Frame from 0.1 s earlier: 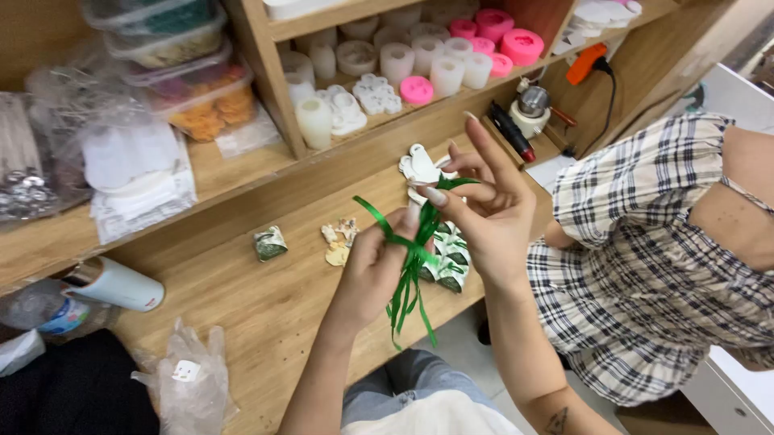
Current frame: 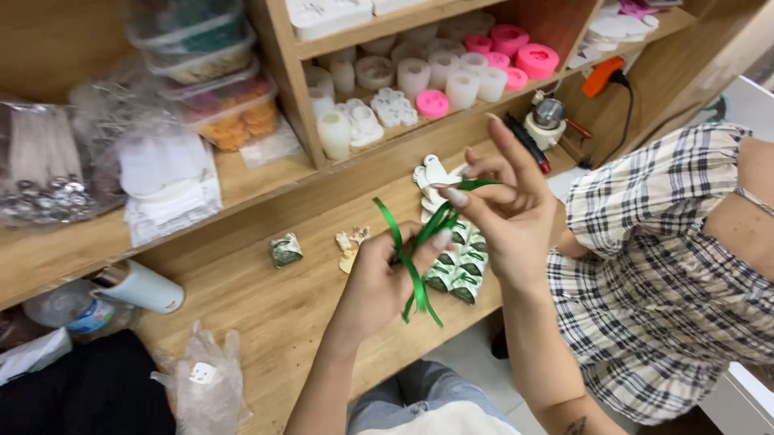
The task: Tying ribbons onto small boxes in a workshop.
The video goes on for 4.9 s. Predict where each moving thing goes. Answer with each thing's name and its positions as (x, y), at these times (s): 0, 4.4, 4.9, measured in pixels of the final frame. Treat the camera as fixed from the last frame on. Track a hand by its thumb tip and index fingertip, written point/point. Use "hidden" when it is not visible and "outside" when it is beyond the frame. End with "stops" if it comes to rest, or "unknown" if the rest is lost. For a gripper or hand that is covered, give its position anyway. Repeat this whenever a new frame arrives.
bunch of green ribbons: (421, 242) outside outside
left hand: (426, 238)/(440, 251) (429, 377)/(355, 310) outside

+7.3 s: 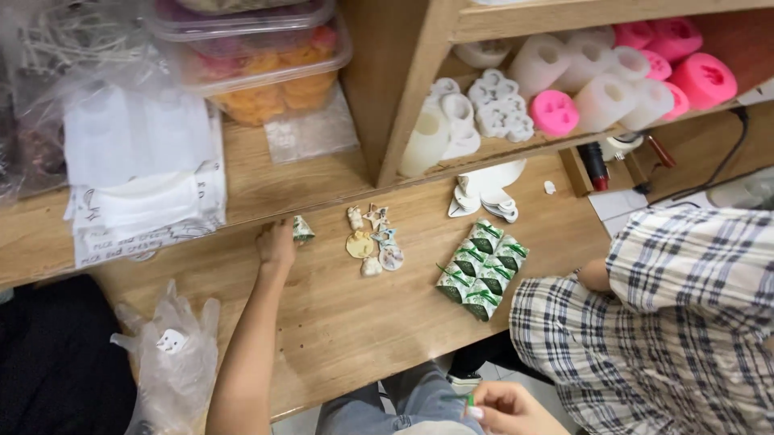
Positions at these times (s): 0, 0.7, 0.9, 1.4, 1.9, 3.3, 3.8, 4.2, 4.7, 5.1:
single green ribbon: (469, 400) (418, 396) (425, 391) (402, 340) (395, 337) (415, 364) (529, 414) outside outside outside
small green and white gift box: (300, 228) (412, 386) (420, 429) (420, 429) (428, 426) outside outside outside outside outside
left hand: (300, 241)/(291, 217) (397, 353)/(385, 312) (417, 434)/(411, 365) (357, 349)/(354, 342) (385, 332)/(382, 321) (361, 366)/(365, 322) outside outside outside outside
right hand: (471, 410)/(469, 416) (451, 393)/(444, 384) (442, 400)/(435, 394) (408, 345)/(406, 347) (403, 344)/(400, 343) (454, 375)/(448, 371) outside outside outside outside

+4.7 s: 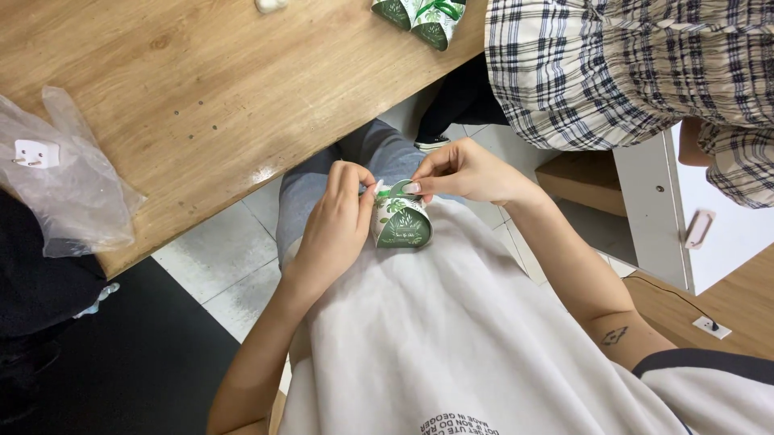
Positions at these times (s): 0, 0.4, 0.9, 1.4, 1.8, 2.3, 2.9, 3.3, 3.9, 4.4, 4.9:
single green ribbon: (387, 193) (382, 192) (381, 173) (365, 168) (380, 176) (414, 166) (422, 143) (426, 156) (414, 165) (406, 168) (425, 161)
small green and white gift box: (402, 217) (400, 218) (394, 206) (379, 205) (388, 191) (398, 175) (465, 171) (463, 168) (453, 164) (475, 155) (471, 128)
left hand: (373, 185)/(364, 180) (367, 188)/(367, 193) (389, 195)/(371, 159) (378, 177)/(382, 169) (371, 176)/(380, 177) (390, 141)/(390, 148) (414, 151)/(406, 161) (414, 153)/(414, 148) (411, 156)/(410, 160) (426, 172)/(408, 138) (393, 153)/(392, 139)
right hand: (418, 188)/(412, 190) (417, 184)/(413, 186) (418, 182)/(414, 184) (414, 179)/(413, 182) (412, 180)/(412, 181) (432, 189)/(428, 140) (445, 178)/(452, 169) (432, 154)/(433, 144) (418, 171)/(424, 169) (419, 178)/(423, 169) (429, 176)/(419, 161)

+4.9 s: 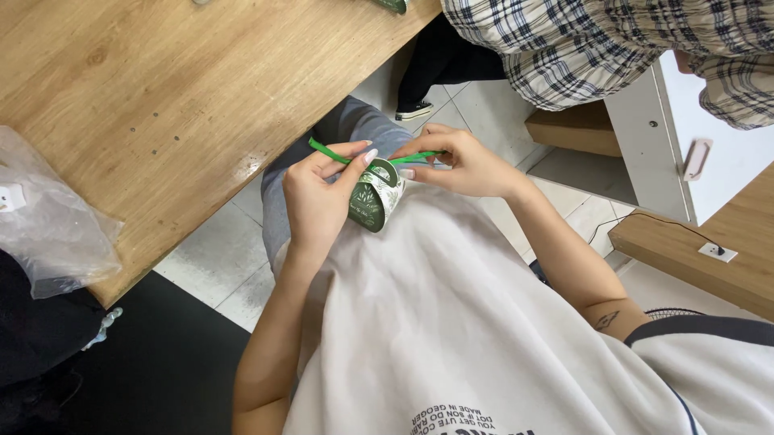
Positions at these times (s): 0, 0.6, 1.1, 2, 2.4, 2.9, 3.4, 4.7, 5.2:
single green ribbon: (402, 160) (399, 158) (344, 157) (339, 169) (339, 177) (332, 175) (332, 173) (358, 161) (349, 177)
left hand: (366, 156)/(364, 141) (363, 154)/(361, 142) (361, 152)/(359, 144) (367, 168)/(361, 149) (364, 170)/(364, 160) (363, 167)/(357, 156) (363, 165)/(355, 152) (370, 170)/(363, 155) (372, 170)/(366, 156)
right hand: (408, 174)/(395, 159) (406, 177)/(385, 149) (404, 169)/(394, 156) (393, 170)/(391, 166) (391, 176)/(395, 137) (406, 170)/(389, 147) (385, 176)/(373, 148) (417, 203)/(387, 170) (446, 170)/(389, 163)

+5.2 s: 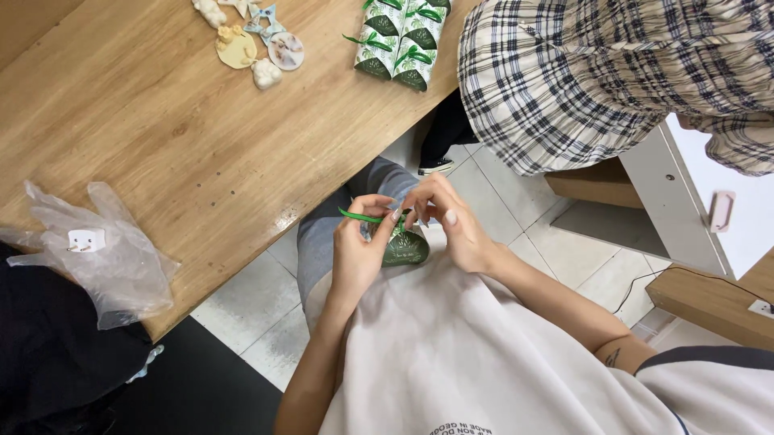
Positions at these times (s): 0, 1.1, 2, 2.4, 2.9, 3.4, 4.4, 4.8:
single green ribbon: (373, 219) (392, 182) (393, 169) (401, 196) (394, 199) (384, 178) (379, 188) (380, 187)
left hand: (393, 212)/(387, 201) (385, 212)/(384, 199) (391, 208)/(378, 184) (377, 215)/(374, 214) (384, 217)/(380, 217) (387, 222)/(383, 221) (394, 207)/(380, 208) (402, 215)/(395, 197)
right hand: (454, 211)/(407, 206) (401, 194)/(398, 194) (396, 178)/(391, 181) (395, 176)/(390, 178) (393, 184)/(387, 186) (393, 181)/(386, 186) (396, 194)/(391, 199) (399, 194)/(397, 197)

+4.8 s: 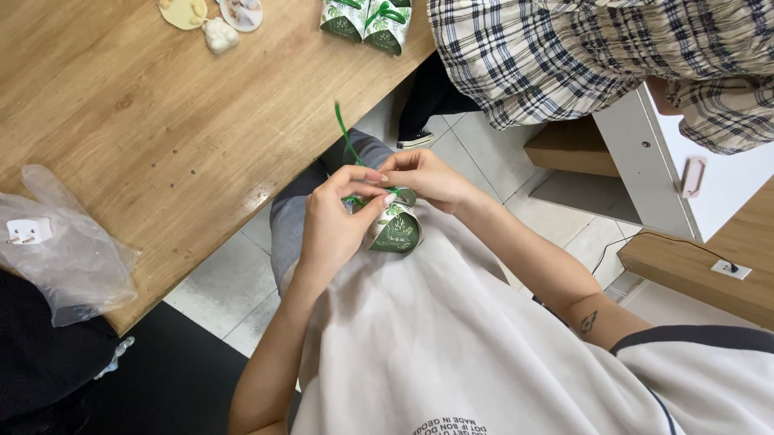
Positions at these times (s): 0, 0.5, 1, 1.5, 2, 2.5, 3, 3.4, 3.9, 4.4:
single green ribbon: (363, 169) (365, 177) (382, 177) (403, 175) (397, 192) (386, 172) (406, 160) (387, 190) (385, 165) (383, 176)
left hand: (386, 199)/(379, 180) (384, 202)/(386, 189) (396, 203)/(398, 190) (388, 196)/(384, 190) stops
right hand: (384, 176)/(381, 179) (383, 180)/(383, 186) (398, 189)/(400, 191) (422, 172)/(422, 182) (421, 191)/(396, 180) (404, 180)/(405, 193) (443, 154)/(431, 158) (464, 190)/(423, 194) (453, 199)/(420, 196) (462, 196)/(420, 194)

